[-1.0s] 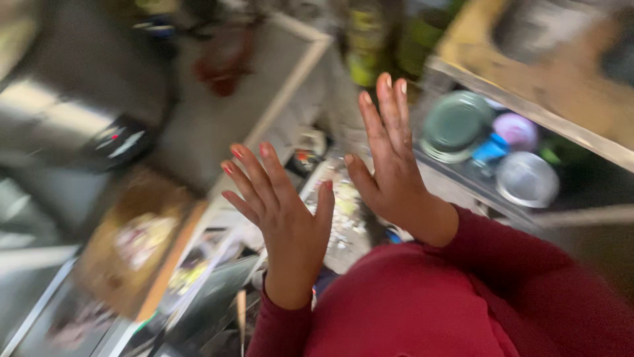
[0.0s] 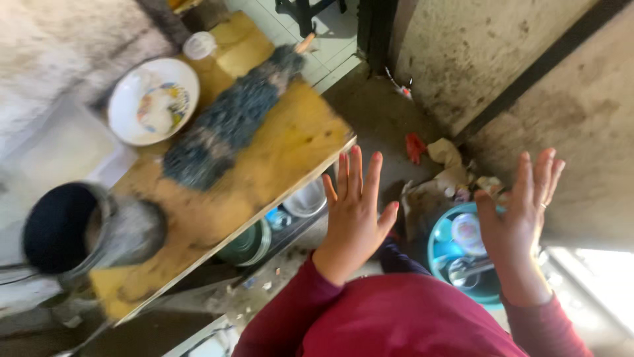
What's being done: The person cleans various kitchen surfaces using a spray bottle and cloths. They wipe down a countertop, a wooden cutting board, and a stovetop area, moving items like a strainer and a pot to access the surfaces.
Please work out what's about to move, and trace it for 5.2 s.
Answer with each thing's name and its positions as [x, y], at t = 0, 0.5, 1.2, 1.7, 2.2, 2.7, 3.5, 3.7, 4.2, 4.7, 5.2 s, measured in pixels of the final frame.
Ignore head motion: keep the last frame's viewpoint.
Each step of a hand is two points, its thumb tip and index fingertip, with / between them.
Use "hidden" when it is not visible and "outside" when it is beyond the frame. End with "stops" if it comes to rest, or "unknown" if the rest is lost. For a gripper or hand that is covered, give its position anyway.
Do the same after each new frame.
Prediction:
left hand: [395, 207]/[374, 157] [437, 29]/outside outside outside outside outside outside outside outside outside outside
right hand: [479, 198]/[521, 160] [493, 27]/outside outside outside outside outside outside outside outside outside outside

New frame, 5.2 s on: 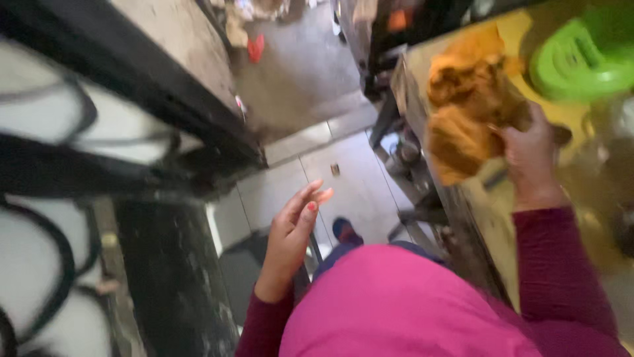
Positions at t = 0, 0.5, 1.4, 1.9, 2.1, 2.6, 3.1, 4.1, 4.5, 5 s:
yellow cloth: [480, 129] [500, 45] hidden hidden hidden hidden hidden hidden hidden hidden
left hand: [313, 206]/[318, 183] outside outside outside outside outside outside outside outside outside
right hand: [502, 126]/[507, 101] outside outside outside outside outside outside outside outside outside

